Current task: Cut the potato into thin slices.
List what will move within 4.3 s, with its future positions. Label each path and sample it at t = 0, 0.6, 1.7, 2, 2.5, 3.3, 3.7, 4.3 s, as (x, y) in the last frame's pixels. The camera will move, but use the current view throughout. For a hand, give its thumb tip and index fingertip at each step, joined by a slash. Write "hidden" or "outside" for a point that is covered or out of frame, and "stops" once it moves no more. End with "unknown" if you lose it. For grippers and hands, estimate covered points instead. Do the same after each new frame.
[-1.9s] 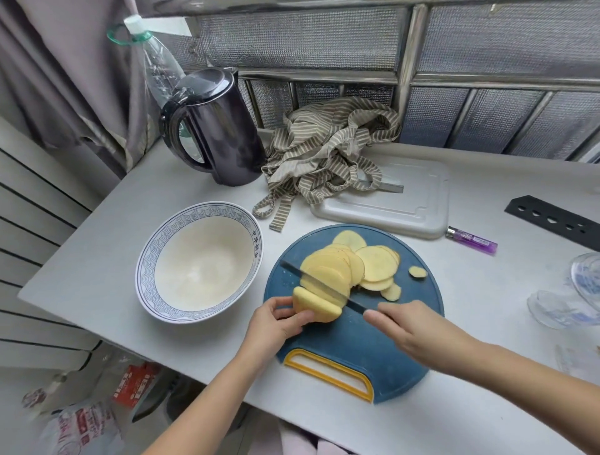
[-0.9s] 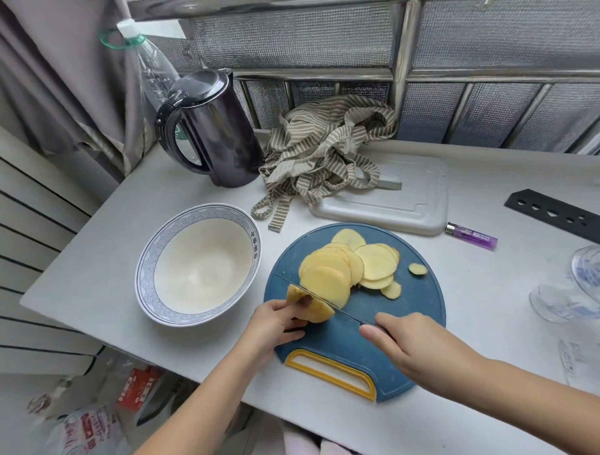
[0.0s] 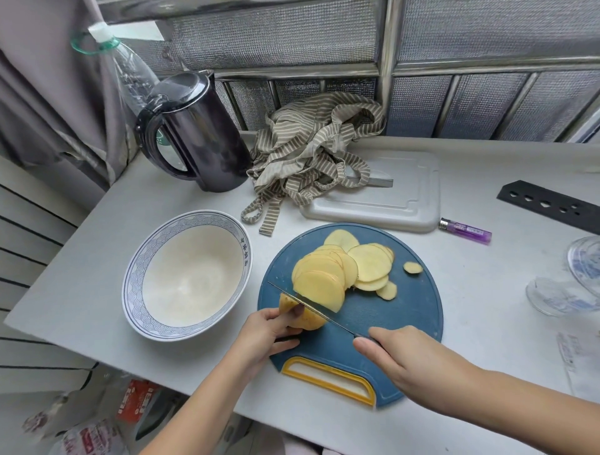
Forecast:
black kitchen knife: (333, 321) (327, 320) (330, 326) (328, 323) (315, 314) (347, 284) (362, 270) (333, 297)
right hand: (351, 338)/(382, 360) (349, 339)/(377, 360) (354, 346)/(378, 367) (344, 338)/(371, 361) (327, 324)/(350, 348) (370, 278)/(387, 314) (383, 267)/(397, 304) (355, 288)/(372, 326)

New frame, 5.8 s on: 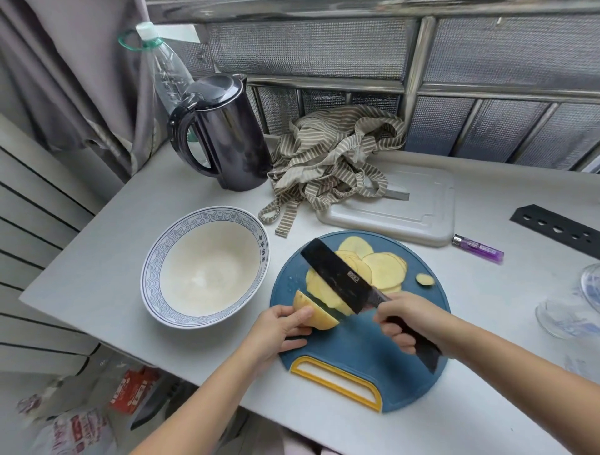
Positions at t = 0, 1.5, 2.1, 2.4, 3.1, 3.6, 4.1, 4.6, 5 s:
black kitchen knife: (354, 287) (343, 314) (343, 323) (343, 322) (341, 328) (335, 326) (325, 320) (340, 332) (335, 327)
left hand: (313, 310)/(307, 313) (313, 305)/(312, 315) (314, 306)/(314, 313) (316, 309)/(318, 314) (314, 311)/(307, 314) (313, 312)/(305, 316) (316, 313)/(306, 316) (322, 319)/(307, 317) (315, 314)/(307, 314)
right hand: (375, 321)/(375, 318) (365, 329)/(387, 348) (379, 358)/(381, 355) (374, 356)/(382, 362) (357, 350)/(378, 368) (348, 340)/(372, 361) (333, 330)/(354, 346) (356, 351)/(379, 368) (340, 336)/(360, 357)

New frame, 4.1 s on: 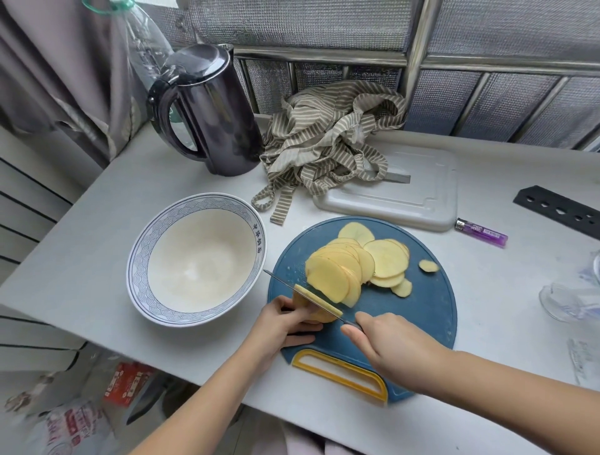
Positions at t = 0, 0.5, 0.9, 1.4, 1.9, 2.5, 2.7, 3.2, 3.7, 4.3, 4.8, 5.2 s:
black kitchen knife: (328, 312) (345, 325) (339, 319) (351, 330) (341, 314) (331, 298) (341, 304) (356, 292) (353, 315) (355, 323) (356, 327) (359, 327)
right hand: (338, 323)/(360, 338) (363, 345)/(387, 361) (345, 329)/(366, 350) (376, 356)/(390, 370) (346, 327)/(364, 346) (339, 312)/(354, 309) (349, 323)/(331, 289) (375, 307)/(387, 326) (379, 333)/(356, 318) (377, 344)/(359, 329) (373, 351)/(404, 368) (382, 354)/(400, 367)

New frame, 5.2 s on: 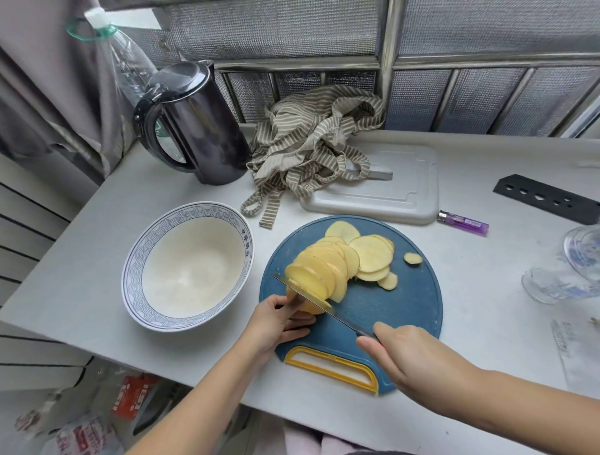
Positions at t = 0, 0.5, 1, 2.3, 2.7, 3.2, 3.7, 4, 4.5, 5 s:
black kitchen knife: (340, 319) (332, 324) (327, 326) (338, 295) (330, 296) (327, 304) (326, 304) (324, 304) (320, 305) (325, 308)
left hand: (307, 295)/(303, 302) (304, 302)/(300, 307) (303, 302)/(299, 308) (313, 285)/(308, 309) (310, 291)/(306, 313) (307, 297)/(306, 315) (309, 299)/(304, 316) (307, 299)/(306, 317) (314, 305)/(307, 320) (311, 303)/(310, 315)
right hand: (361, 343)/(382, 356) (358, 352)/(378, 363) (347, 352)/(371, 366) (360, 306)/(386, 338) (354, 311)/(378, 339) (346, 322)/(374, 340) (343, 318)/(372, 337) stops

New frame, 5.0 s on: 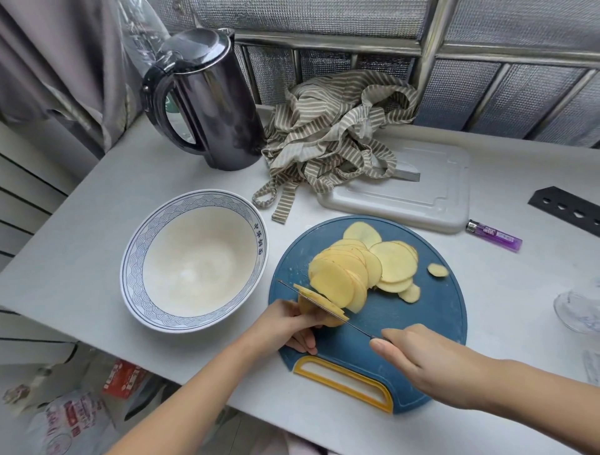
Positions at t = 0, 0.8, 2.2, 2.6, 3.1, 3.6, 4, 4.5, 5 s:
black kitchen knife: (347, 323) (351, 321) (343, 309) (345, 309) (342, 292) (345, 311) (344, 317) (347, 334) (348, 325)
left hand: (329, 315)/(322, 323) (327, 313)/(322, 325) (330, 305)/(321, 326) (334, 291)/(323, 323) (315, 307)/(320, 327) (319, 305)/(321, 325) (318, 303)/(320, 324) stops
right hand: (367, 341)/(393, 361) (379, 341)/(405, 364) (338, 316)/(357, 327) (347, 321)/(326, 288) (370, 316)/(354, 298) (364, 329)/(373, 340) (368, 337)/(378, 345) (382, 379)/(366, 358) (383, 370)/(371, 352)

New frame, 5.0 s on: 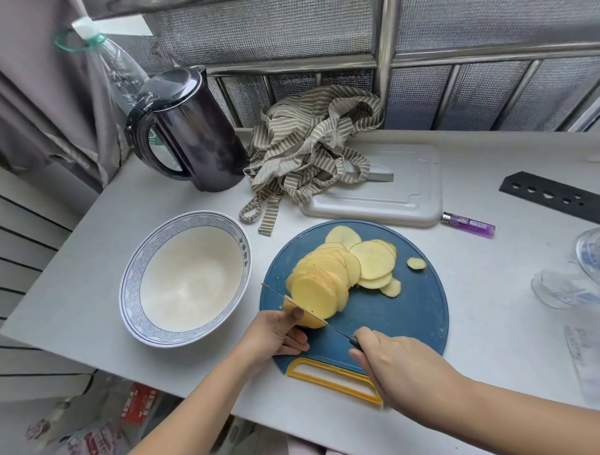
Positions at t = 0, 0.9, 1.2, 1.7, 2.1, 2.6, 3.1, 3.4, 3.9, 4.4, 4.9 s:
black kitchen knife: (325, 322) (320, 319) (316, 318) (317, 323) (330, 331) (328, 331) (306, 321) (306, 320) (304, 317) (311, 315) (324, 321)
potato: (305, 315) (304, 317) (302, 317) (304, 320) (302, 319) (301, 317) (301, 318) (300, 319) (299, 317) (300, 315) (295, 326)
left hand: (301, 304)/(306, 328) (303, 309)/(307, 329) (304, 309)/(306, 331) (307, 314)/(307, 333) (307, 314)/(307, 333) (305, 311)/(305, 333) (306, 315)/(304, 335) (304, 316)/(305, 333) (307, 314)/(306, 334) (307, 306)/(307, 332) (301, 325)/(301, 339)
right hand: (355, 359)/(353, 347) (340, 337)/(359, 341) (337, 336)/(354, 341) (334, 348)/(353, 353) (352, 355)/(370, 360) (348, 353)/(366, 358) (323, 335)/(337, 340) (318, 336)/(333, 341) (316, 331)/(329, 337) (318, 325)/(329, 316) (335, 334)/(325, 310)

